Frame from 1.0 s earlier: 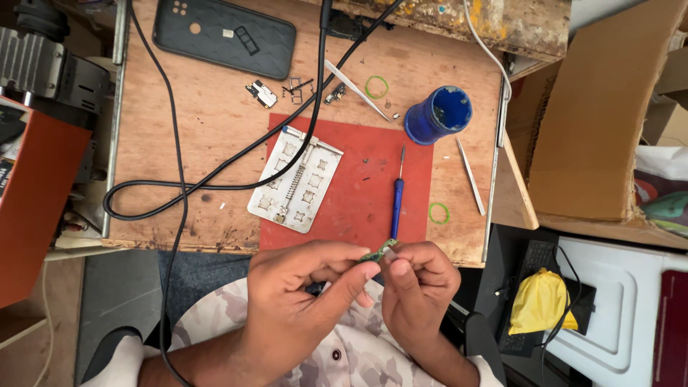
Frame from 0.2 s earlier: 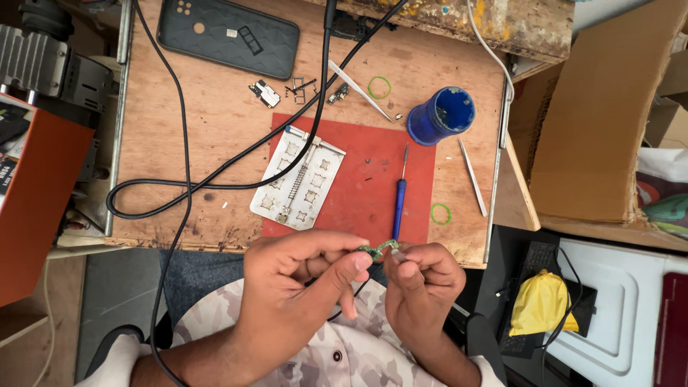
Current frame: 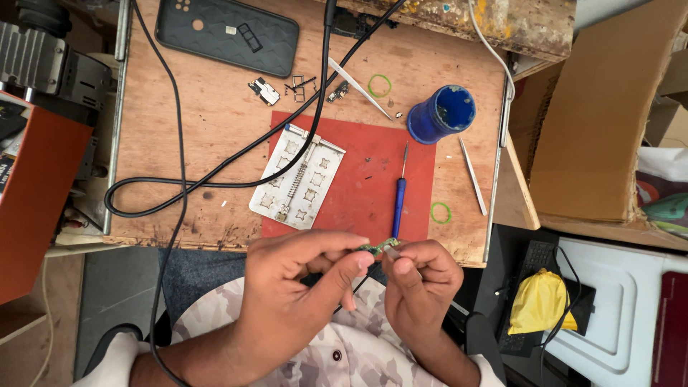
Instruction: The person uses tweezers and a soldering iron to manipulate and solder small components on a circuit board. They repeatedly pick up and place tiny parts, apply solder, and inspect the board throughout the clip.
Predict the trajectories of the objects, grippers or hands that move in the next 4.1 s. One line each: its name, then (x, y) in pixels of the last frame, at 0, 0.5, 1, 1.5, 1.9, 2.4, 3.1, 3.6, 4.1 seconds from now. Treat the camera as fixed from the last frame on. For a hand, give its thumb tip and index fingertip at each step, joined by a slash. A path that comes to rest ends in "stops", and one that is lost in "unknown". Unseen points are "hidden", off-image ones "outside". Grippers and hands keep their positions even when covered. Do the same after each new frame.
small green circuit board: (378, 248) (376, 244) (377, 247) (380, 257) (378, 254) (373, 246) (372, 237) stops
flat silver metal hand tool: (394, 256) (392, 255) (406, 261) (414, 264) (411, 263) (408, 261) (398, 251) stops
right hand: (405, 265)/(404, 260) (399, 258)/(397, 258) (409, 262)/(405, 261) (411, 264)/(409, 267) (411, 263)/(407, 268) (409, 259)/(404, 265) (398, 249)/(390, 246) (390, 253)/(385, 247) (399, 255)/(393, 247)

